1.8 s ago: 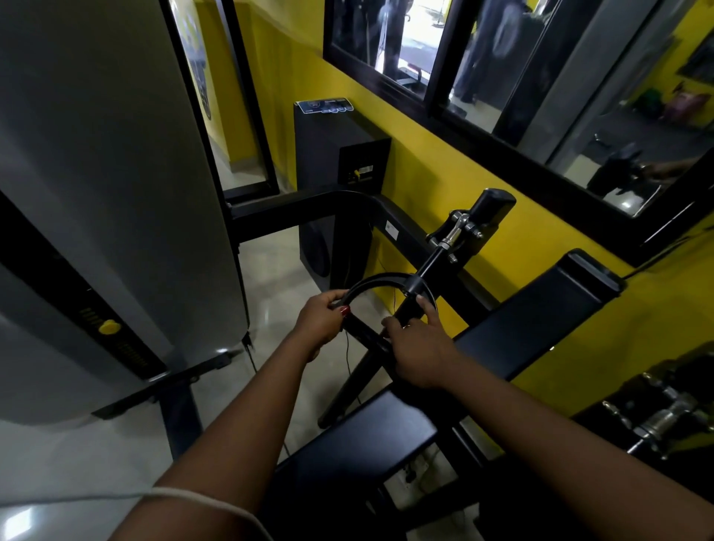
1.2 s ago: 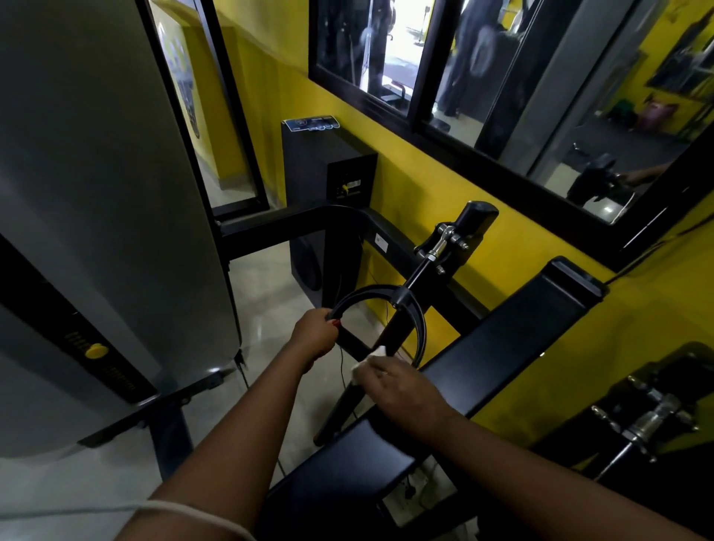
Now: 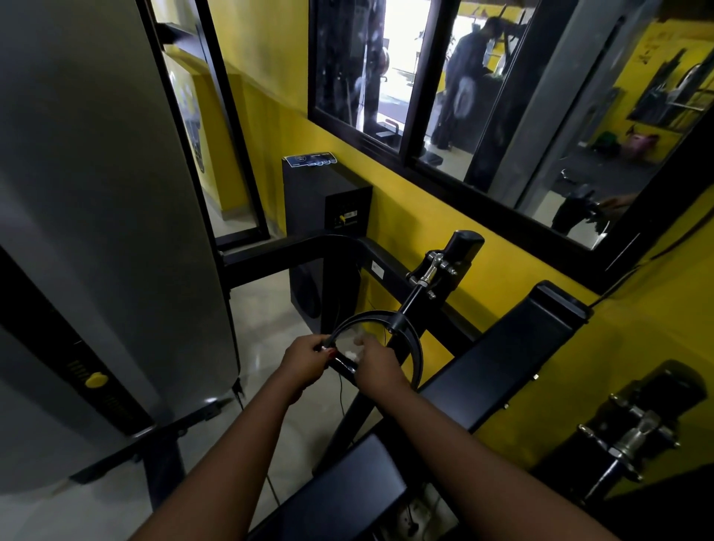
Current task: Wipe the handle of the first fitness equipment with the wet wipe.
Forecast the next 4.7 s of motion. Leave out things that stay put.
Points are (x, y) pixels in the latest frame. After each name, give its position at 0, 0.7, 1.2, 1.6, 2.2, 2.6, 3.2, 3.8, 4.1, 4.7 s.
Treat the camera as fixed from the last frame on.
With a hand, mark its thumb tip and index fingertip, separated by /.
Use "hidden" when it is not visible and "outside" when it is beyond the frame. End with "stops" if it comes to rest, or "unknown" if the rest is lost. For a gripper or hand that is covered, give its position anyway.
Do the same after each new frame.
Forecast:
white wet wipe: (355, 350) (337, 324) (308, 319) (343, 304) (316, 324) (333, 320) (340, 330) (346, 336) (350, 378) (371, 356)
black D-shaped swivel handle: (374, 348) (352, 340) (346, 327) (342, 336) (348, 328) (348, 328) (347, 327) (350, 331) stops
left hand: (329, 350)/(337, 344) (331, 356)/(318, 330) (322, 354)/(306, 309) (330, 357)/(321, 319) (337, 354)/(329, 325) (338, 348)/(329, 333) (331, 347)/(326, 334) (333, 347)/(329, 340) (313, 334)/(309, 325) (346, 345)/(352, 367)
right hand: (358, 360)/(358, 337) (349, 323)/(345, 306) (318, 345)/(309, 330) (345, 332)/(337, 310) (335, 336)/(325, 319) (346, 335)/(338, 316) (347, 323)/(346, 314) (352, 360)/(344, 353) (358, 377)/(349, 383) (386, 365)/(376, 345)

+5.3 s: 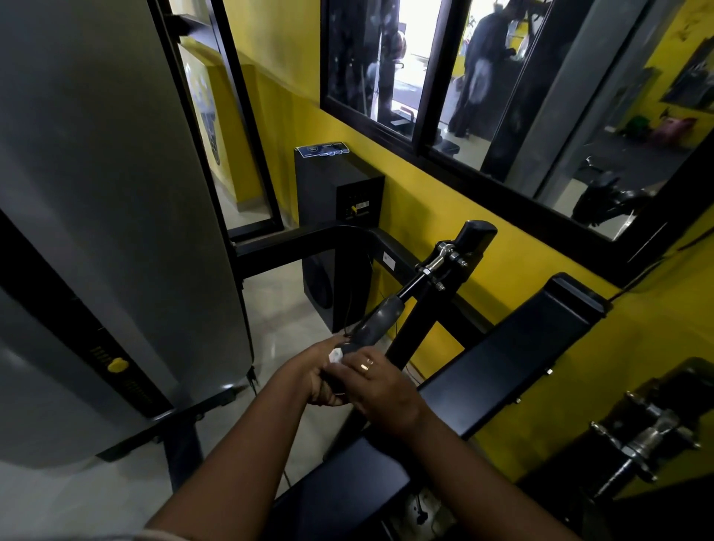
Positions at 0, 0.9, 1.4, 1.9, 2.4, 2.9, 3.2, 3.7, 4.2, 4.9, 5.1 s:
white wet wipe: (336, 356) (371, 325) (375, 338) hidden hidden hidden (385, 301) (380, 298) (384, 291) (423, 272) (422, 299)
black D-shaped swivel handle: (365, 334) (366, 339) (362, 329) (357, 325) (358, 329) (357, 328) (356, 330) (355, 328) (366, 325) (380, 342) (382, 343)
left hand: (357, 341)/(359, 364) (357, 352)/(363, 364) (358, 343)/(365, 364) (360, 366)/(367, 360) (359, 368)/(368, 361) (358, 372)/(363, 364) (359, 371)/(363, 365) (361, 367)/(362, 364) (356, 308)/(343, 268) (360, 309)/(377, 294) (355, 311)/(377, 296)
right hand: (342, 370)/(333, 357) (398, 323)/(381, 303) (388, 349)/(379, 327) (375, 363)/(376, 362) (371, 364)/(376, 364) (390, 340)/(392, 339) (394, 321)/(390, 296) (389, 297)/(393, 292) (386, 303)/(385, 290) (426, 297)/(423, 278) (427, 298)/(428, 294)

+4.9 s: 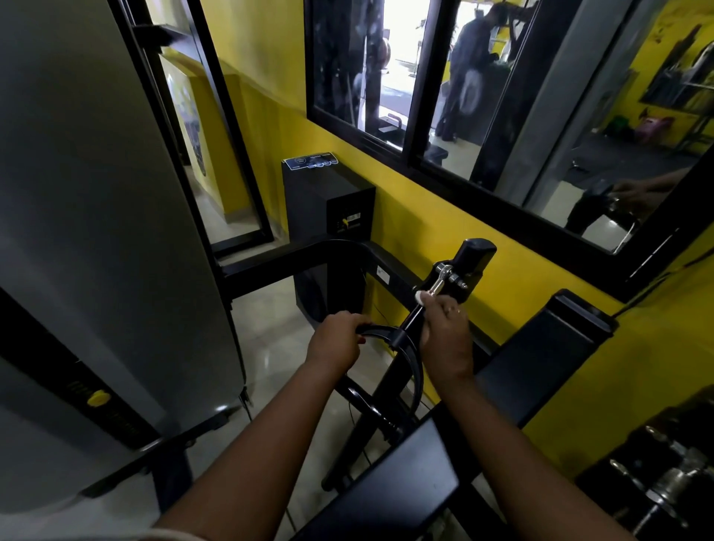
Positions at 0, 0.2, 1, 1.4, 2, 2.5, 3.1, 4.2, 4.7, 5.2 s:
white wet wipe: (422, 297) (421, 324) (406, 316) (422, 337) (410, 350) (392, 382) (356, 387) (341, 385) (379, 397) (382, 401)
black D-shaped swivel handle: (379, 371) (380, 372) (385, 379) (383, 374) (370, 367) (365, 366) (367, 364) (368, 370) stops
left hand: (357, 336)/(373, 320) (351, 339)/(373, 322) (353, 344)/(376, 325) (343, 361)/(362, 329) (343, 350)/(352, 366) (355, 380)/(352, 376) (348, 363)/(354, 377) (346, 362)/(346, 382) stops
right hand: (426, 322)/(422, 302) (426, 323)/(428, 319) (407, 330)/(399, 311) (427, 344)/(426, 326) (399, 356)/(400, 347) (395, 382)/(400, 375) (358, 401)/(351, 383) (343, 394)/(338, 382) (383, 396)/(386, 399) (387, 413)/(382, 401)

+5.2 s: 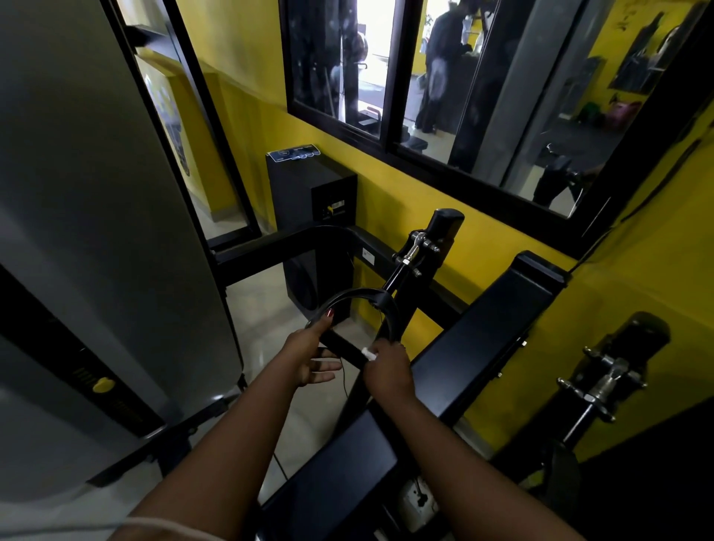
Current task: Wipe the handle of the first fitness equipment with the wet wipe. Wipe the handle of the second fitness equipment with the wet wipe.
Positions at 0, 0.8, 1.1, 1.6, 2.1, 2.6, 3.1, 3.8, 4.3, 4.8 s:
white wet wipe: (369, 354) (416, 413) outside outside hidden hidden hidden hidden hidden hidden
left hand: (332, 316)/(333, 339) (420, 427)/(417, 414) outside unknown
right hand: (373, 363)/(369, 354) (424, 441)/(426, 414) outside unknown

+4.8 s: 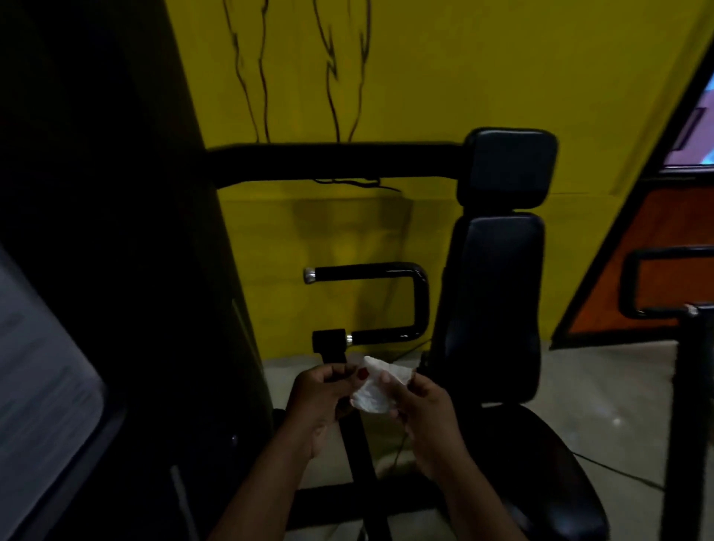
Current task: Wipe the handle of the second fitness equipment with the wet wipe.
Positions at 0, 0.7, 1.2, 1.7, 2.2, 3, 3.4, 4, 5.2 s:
white wet wipe: (379, 385) (306, 273) (307, 268) (308, 263) (307, 267) (326, 269) (336, 270) (346, 261) (320, 271)
left hand: (362, 370)/(362, 369) (288, 263)/(300, 270) (284, 265)/(298, 274) (290, 268)/(297, 261) (303, 266)/(302, 260) (309, 272)/(305, 267) (311, 275)/(306, 265) (315, 279)/(316, 266) (315, 277)/(315, 264)
right hand: (378, 375)/(371, 368) (312, 277)/(305, 264) (297, 274)/(298, 277) (302, 284)/(294, 278) (314, 270)/(312, 267) (313, 274)/(322, 278) (339, 278)/(333, 267) (324, 283)/(326, 266) (335, 272)/(323, 269)

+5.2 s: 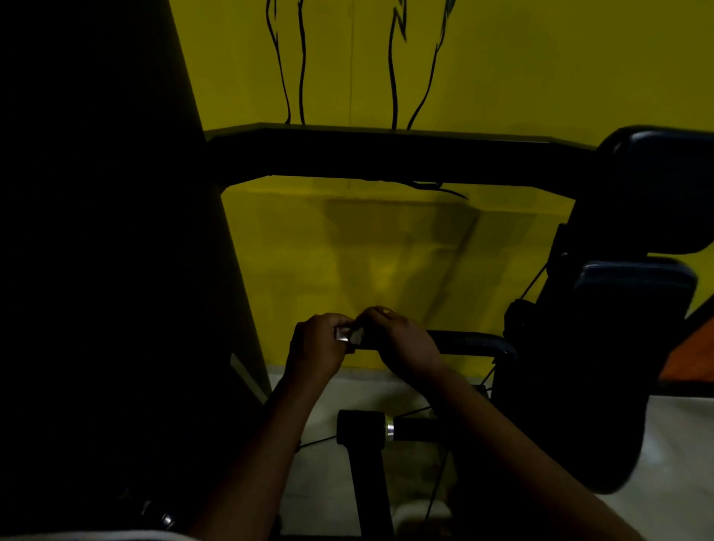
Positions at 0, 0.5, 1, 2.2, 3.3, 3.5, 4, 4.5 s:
white wet wipe: (357, 335) (360, 322) hidden (436, 348) (397, 328) (413, 328) (438, 359) (427, 327)
left hand: (349, 341)/(350, 320) (352, 340)/(354, 320) (352, 343)/(352, 317) (372, 342)/(373, 330) (369, 337)/(375, 316) (369, 339)/(375, 317) (400, 344)/(397, 327) (404, 340)/(397, 329)
right hand: (380, 339)/(363, 332) (358, 317)/(359, 317) (354, 334)/(359, 330) (414, 365)/(411, 358) (388, 328)/(389, 324) (404, 337)/(408, 326) (432, 360)/(434, 359) (430, 352)/(424, 331)

